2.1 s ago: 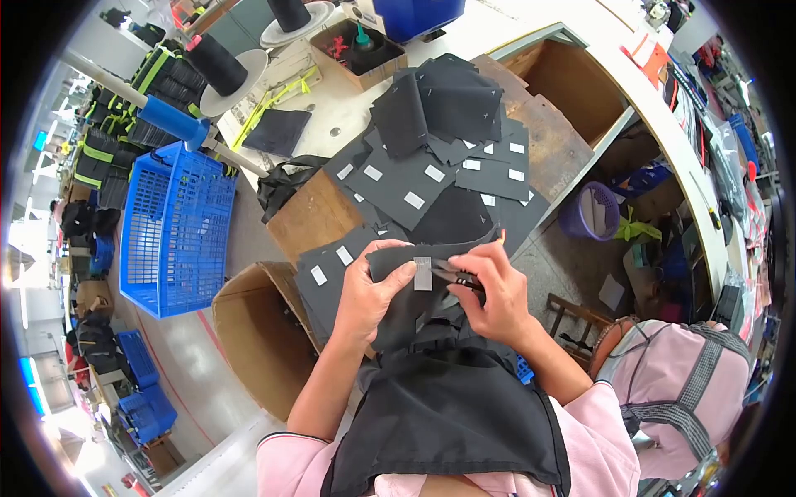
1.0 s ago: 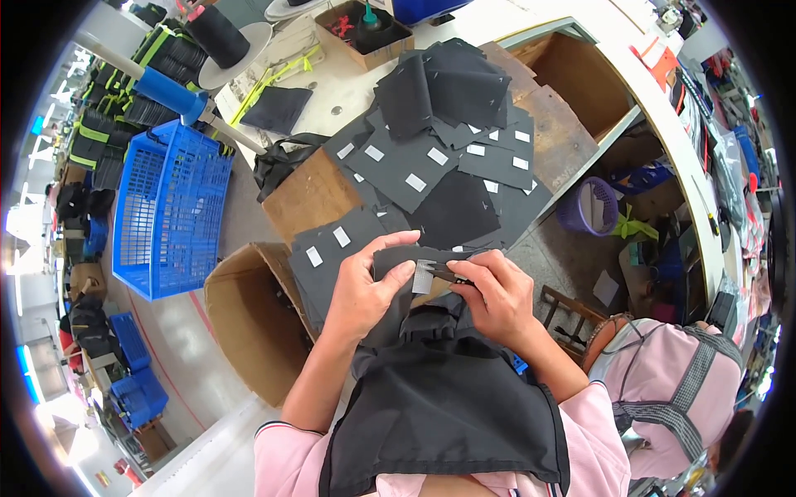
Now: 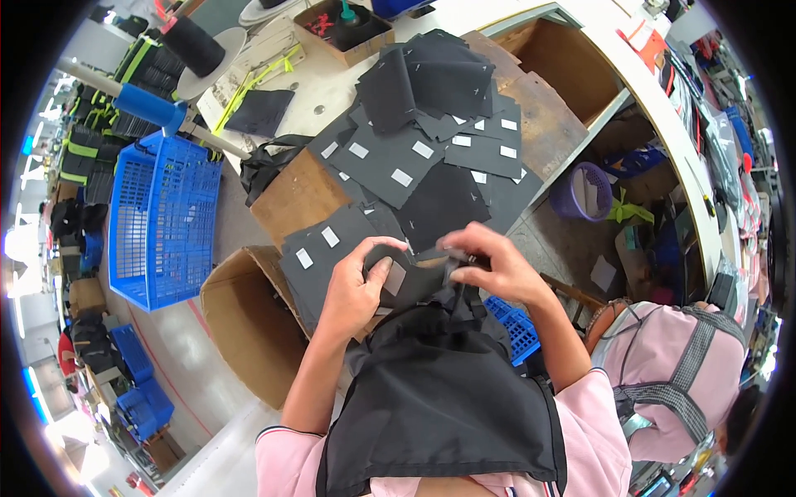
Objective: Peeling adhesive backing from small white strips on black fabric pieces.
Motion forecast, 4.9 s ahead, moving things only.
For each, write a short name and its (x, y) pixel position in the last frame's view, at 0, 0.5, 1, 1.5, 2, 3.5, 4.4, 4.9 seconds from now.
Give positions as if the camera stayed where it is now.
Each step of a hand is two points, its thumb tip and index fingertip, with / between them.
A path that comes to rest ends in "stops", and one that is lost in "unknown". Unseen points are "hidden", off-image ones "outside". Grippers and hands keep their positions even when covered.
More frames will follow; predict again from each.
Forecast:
thread snips with orange cord: (463, 257) (471, 272) (477, 260) (427, 176) (485, 224) (486, 256) (475, 256) (468, 242)
black fabric piece with white strips: (410, 280) (416, 295) (399, 284) (356, 264) (330, 261) stops
black fabric piece with white strips: (388, 162) (388, 162) (388, 162) (385, 158) (434, 213) (413, 266) (419, 277) (429, 292)
left hand: (387, 265)/(400, 249) (412, 264)/(410, 267) (374, 250)/(371, 251) (327, 254)/(299, 232) (407, 209)/(377, 158) (416, 259)/(416, 251) (372, 230)/(376, 233) (429, 280)/(420, 254)
right hand: (453, 277)/(448, 250) (453, 280)/(460, 253) (457, 265)/(461, 250) (410, 169)/(420, 178) (473, 238)/(476, 237) (470, 259)/(474, 236) (456, 263)/(465, 248) (450, 259)/(460, 243)

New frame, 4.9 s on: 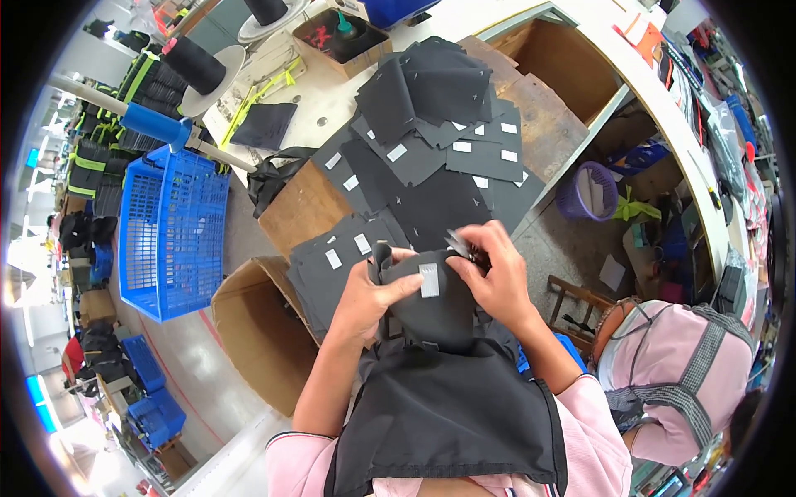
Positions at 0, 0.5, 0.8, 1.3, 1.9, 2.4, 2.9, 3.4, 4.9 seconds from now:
thread snips with orange cord: (466, 248) (448, 275) (445, 274) (476, 282) (435, 257) (431, 260) (481, 238) (483, 249) (457, 255)
black fabric piece with white strips: (429, 298) (429, 302) (428, 301) (395, 242) (419, 287) (418, 295) (401, 226) (440, 286) (419, 299)
left hand: (428, 287)/(420, 261) (423, 284)/(415, 251) (426, 282)/(417, 247) (361, 229)/(352, 217) (407, 262)/(386, 229) (410, 272)/(397, 232) (350, 233)/(364, 217) (439, 271)/(428, 214) (412, 256)/(414, 258)
right hand: (449, 265)/(459, 249) (456, 285)/(455, 267) (457, 283)/(455, 265) (461, 295)/(457, 277) (445, 264)/(445, 238) (449, 272)/(438, 252) (456, 247)/(461, 246) (463, 270)/(474, 261) (450, 260)/(459, 242)

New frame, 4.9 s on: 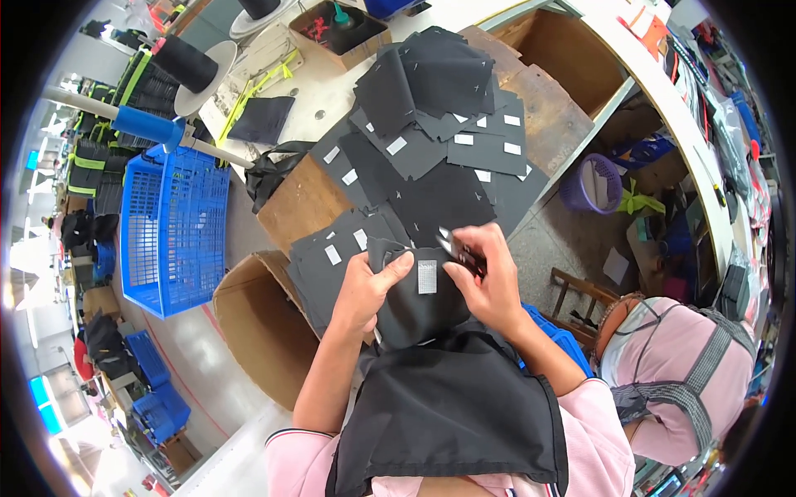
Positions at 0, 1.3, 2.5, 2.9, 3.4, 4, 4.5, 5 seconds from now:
thread snips with orange cord: (459, 252) (442, 225) (519, 257) (447, 263) (457, 267) (468, 262) (480, 264) (466, 242)
black fabric piece with white strips: (419, 298) (360, 277) (323, 278) stops
black fabric piece with white strips: (440, 203) (440, 203) (391, 269) (398, 290) (397, 299) (398, 296) (398, 293) (420, 297)
left hand: (412, 254)/(415, 255) (314, 275)/(289, 254) (405, 241)/(405, 236) (407, 249)/(410, 250) (409, 262)/(413, 259) (409, 263)/(412, 262) (408, 271)/(410, 266) (410, 258)/(412, 248)
right hand: (452, 258)/(462, 239) (439, 238)/(445, 204) (496, 239)/(496, 226) (450, 274)/(450, 250) (453, 276)/(453, 256) (462, 267)/(466, 249) (465, 266)/(468, 247) (445, 260)/(448, 247)

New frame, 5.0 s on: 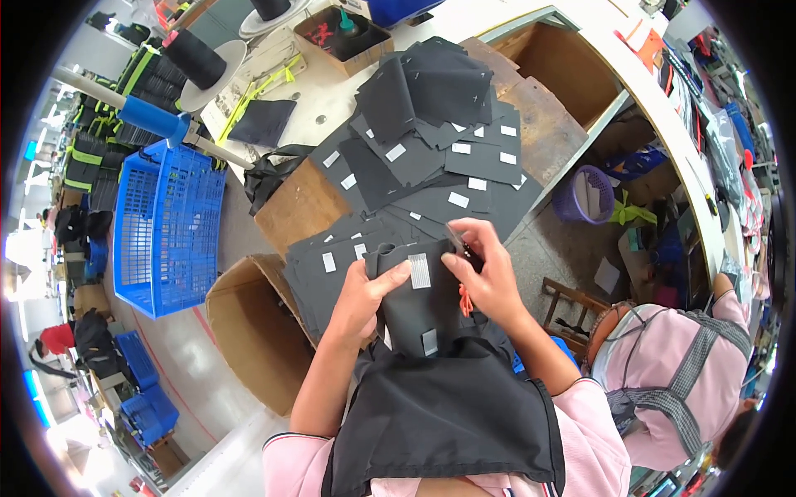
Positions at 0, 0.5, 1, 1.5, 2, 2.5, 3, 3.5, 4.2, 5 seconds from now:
thread snips with orange cord: (463, 247) (446, 271) (450, 279) (441, 277) (471, 267) (488, 243) (468, 258) (447, 279) (452, 252) (440, 269)
black fabric piece with white strips: (419, 298) (419, 304) (417, 304) (417, 308) (416, 301) (401, 226) (397, 298) (396, 302) (408, 299) (405, 294)
left hand: (410, 261)/(410, 252) (414, 267)/(414, 260) (411, 265)/(412, 260) (413, 269)/(416, 266) (404, 257)/(405, 252) (322, 260)/(306, 236) (405, 269)/(408, 268) (406, 276)/(408, 268) (409, 273)/(415, 263) (412, 278)/(415, 274)
right hand: (443, 264)/(445, 252) (449, 282)/(449, 263) (452, 289)/(454, 269) (448, 286)/(450, 268) (456, 273)/(460, 255) (457, 247)/(467, 259) (457, 264)/(465, 239) (446, 282)/(446, 267) (430, 266)/(435, 259) (450, 280)/(448, 262)

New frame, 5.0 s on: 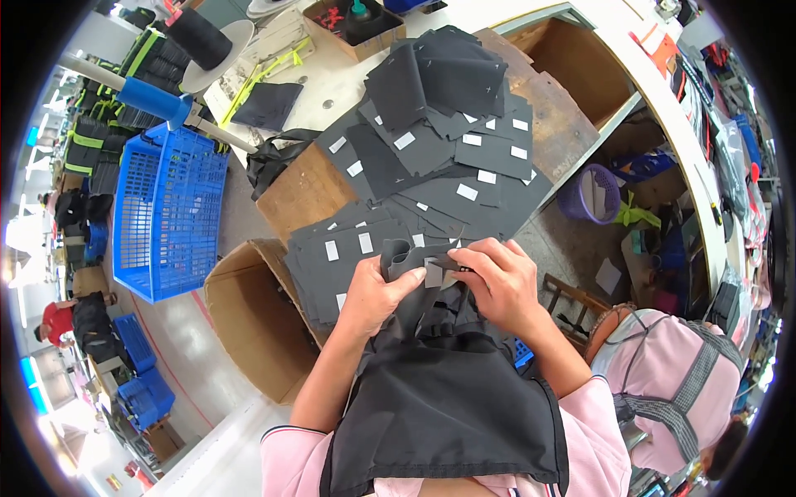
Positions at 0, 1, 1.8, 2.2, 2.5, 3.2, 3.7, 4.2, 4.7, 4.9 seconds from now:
thread snips with orange cord: (450, 263) (459, 267) (478, 221) (438, 138) (416, 86) (511, 188) (531, 267) (442, 261) (445, 264) (448, 265)
black fabric piece with white strips: (413, 288) (414, 288) (378, 273) (365, 265) (313, 266) stops
black fabric piece with white strips: (418, 82) (418, 82) (418, 82) (418, 82) (415, 61) (416, 223) (374, 271) (373, 322) (379, 318) (379, 318)
left hand: (420, 271)/(424, 267) (422, 274)/(426, 264) (348, 263)/(333, 234) (339, 259)/(298, 230) (367, 249)/(337, 218) (378, 221)/(387, 208) (379, 241)/(382, 223) (401, 260)/(405, 246) (406, 261)/(409, 249) (407, 263)/(409, 251)
right hand: (459, 275)/(459, 256) (458, 277)/(449, 253) (452, 220)/(454, 222) (441, 142)/(448, 119) (424, 92)/(423, 87) (491, 178)/(488, 184) (511, 253)/(507, 245) (440, 271)/(436, 244) (443, 270)/(440, 250) (444, 271)/(445, 252)

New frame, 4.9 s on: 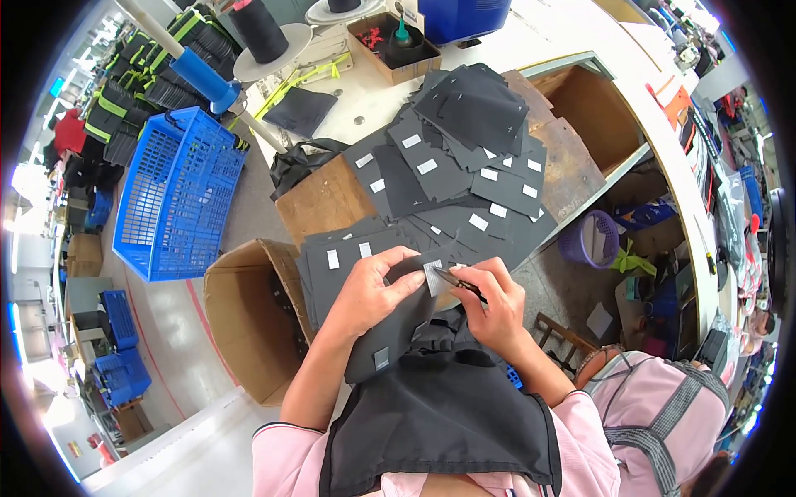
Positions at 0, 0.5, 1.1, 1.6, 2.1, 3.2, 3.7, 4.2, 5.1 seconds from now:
thread snips with orange cord: (459, 282) (474, 278) (476, 267) (444, 279) (456, 279) (474, 253) (449, 289) (451, 288) (473, 274)
black fabric piece with white strips: (398, 318) (397, 321) (394, 305) (394, 294) (397, 280) (451, 298) (401, 287) (395, 310) (432, 303)
left hand: (422, 275)/(425, 266) (420, 287)/(431, 272) (392, 257)/(403, 263) (400, 259)/(408, 270) (385, 242)/(398, 247) (432, 281)/(436, 252) (419, 263)/(415, 273) (419, 274)/(414, 281) (434, 272)/(437, 278)
right hand: (454, 287)/(458, 269) (462, 283)/(465, 266) (460, 265)/(472, 245) (442, 282)/(440, 266) (445, 290)/(451, 266) (453, 260)/(448, 258) (453, 300)/(455, 278) (450, 298)/(453, 279) (454, 280)/(457, 264)

